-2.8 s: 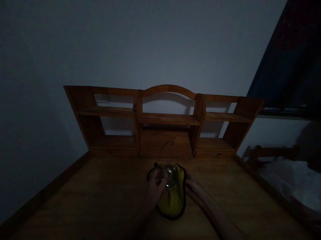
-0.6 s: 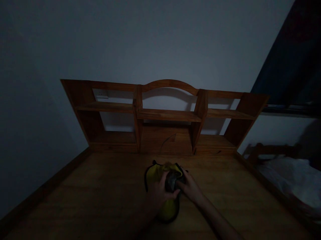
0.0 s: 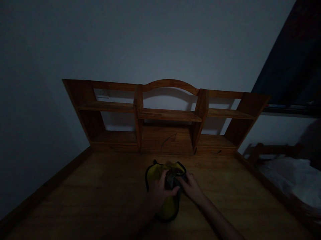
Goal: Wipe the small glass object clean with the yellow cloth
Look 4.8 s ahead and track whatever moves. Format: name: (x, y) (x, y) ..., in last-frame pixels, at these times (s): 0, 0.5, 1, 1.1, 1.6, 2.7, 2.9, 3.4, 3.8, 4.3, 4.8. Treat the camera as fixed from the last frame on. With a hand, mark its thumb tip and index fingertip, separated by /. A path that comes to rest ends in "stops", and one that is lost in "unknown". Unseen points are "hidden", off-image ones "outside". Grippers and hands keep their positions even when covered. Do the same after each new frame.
yellow cloth with dark trim: (166, 188) (166, 187) (167, 188) (167, 189) (166, 187) (167, 188) (167, 189) (166, 187) (167, 186) (164, 178) (169, 180)
left hand: (176, 187)/(169, 170) (174, 182)/(169, 169) (178, 191)/(172, 173) (177, 190)/(172, 173) (175, 179)/(171, 174) (178, 187)/(171, 171) (177, 185)/(171, 171) (178, 186)/(170, 170) stops
right hand: (178, 177)/(174, 171) (181, 172)/(177, 162) (180, 179)/(177, 167) (180, 179)/(177, 166) (180, 172)/(178, 168) (182, 176)/(178, 165) (181, 177)/(177, 166) (181, 177)/(177, 166) (182, 176)/(178, 171) (181, 176)/(176, 168) (184, 176)/(181, 167)

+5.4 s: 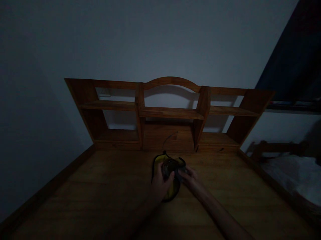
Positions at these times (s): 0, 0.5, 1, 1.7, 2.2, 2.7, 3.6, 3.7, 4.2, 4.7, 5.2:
small round glass object: (170, 169) (171, 167) (171, 168) (172, 170) (173, 169) (174, 171) (176, 176) (175, 176) (175, 176) (174, 176) (174, 179)
yellow cloth with dark trim: (169, 175) (169, 175) (170, 174) (174, 164) (172, 169) (167, 176) (171, 171) (171, 171) (170, 170) (171, 167) (166, 170)
right hand: (180, 171)/(178, 164) (182, 171)/(181, 164) (182, 172)/(180, 164) (183, 170)/(182, 162) (182, 173)/(180, 164) (181, 175)/(178, 171) (185, 176)/(182, 164) (185, 176)/(181, 164) (186, 175)/(181, 163) (186, 176)/(180, 166) (183, 176)/(178, 165)

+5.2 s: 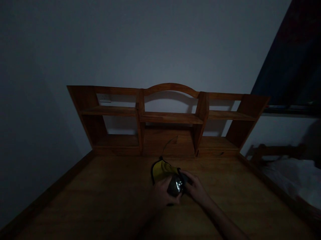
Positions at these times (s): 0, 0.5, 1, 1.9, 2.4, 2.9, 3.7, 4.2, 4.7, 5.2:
small round glass object: (175, 185) (177, 185) (176, 182) (176, 177) (175, 175) (175, 177) (172, 177) (174, 178) stops
yellow cloth with dark trim: (167, 176) (172, 174) (174, 168) (176, 169) (175, 171) (175, 170) (171, 184) (172, 190) (173, 195) (172, 199)
left hand: (178, 195)/(177, 177) (180, 195)/(178, 173) (179, 192)/(177, 171) (183, 190)/(176, 166) (181, 189)/(173, 166) (183, 192)/(173, 166) (177, 184)/(170, 164) (179, 188)/(172, 166) (181, 193)/(173, 167) (179, 190)/(172, 167)
right hand: (184, 182)/(179, 171) (189, 183)/(184, 172) (188, 182)/(184, 170) (186, 171)/(184, 166) (185, 175)/(182, 167) (184, 177)/(182, 168) (186, 177)/(184, 172) (185, 178)/(181, 172) (185, 179)/(181, 174) (184, 177)/(179, 173)

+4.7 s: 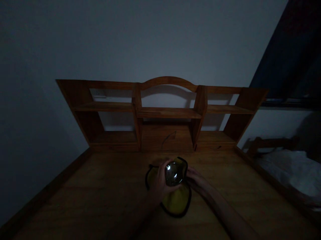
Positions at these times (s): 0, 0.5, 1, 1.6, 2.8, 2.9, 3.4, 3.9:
small round glass object: (174, 173) (173, 173) (173, 173) (175, 180) stops
yellow cloth with dark trim: (172, 189) (171, 192) (171, 192) (171, 194) (168, 193) (168, 193) (169, 195) (171, 194)
left hand: (179, 186)/(171, 161) (178, 183)/(171, 162) (177, 183)/(172, 161) (178, 192)/(178, 166) stops

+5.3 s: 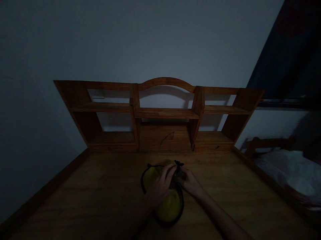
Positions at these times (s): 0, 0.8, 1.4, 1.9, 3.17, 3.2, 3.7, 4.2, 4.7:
small round glass object: (173, 179) (173, 178) (174, 180) (174, 179) (172, 177) (172, 177) (171, 174) (170, 172) (175, 178)
yellow cloth with dark trim: (165, 192) (165, 191) (165, 189) (164, 190) (165, 186) (165, 186) (166, 186) (165, 185) (161, 183)
left hand: (174, 186)/(177, 167) (175, 189)/(175, 167) (175, 191)/(177, 168) (175, 190)/(177, 167) (175, 185)/(171, 163) (175, 184)/(171, 163) (176, 182)/(167, 162) (174, 180)/(167, 161) (174, 189)/(179, 167)
right hand: (176, 177)/(173, 170) (176, 176)/(174, 168) (176, 178)/(173, 167) (179, 173)/(174, 168) (179, 169)/(175, 168) (179, 169)/(175, 168) (180, 173)/(176, 169) (178, 172)/(175, 167) (177, 175)/(174, 165)

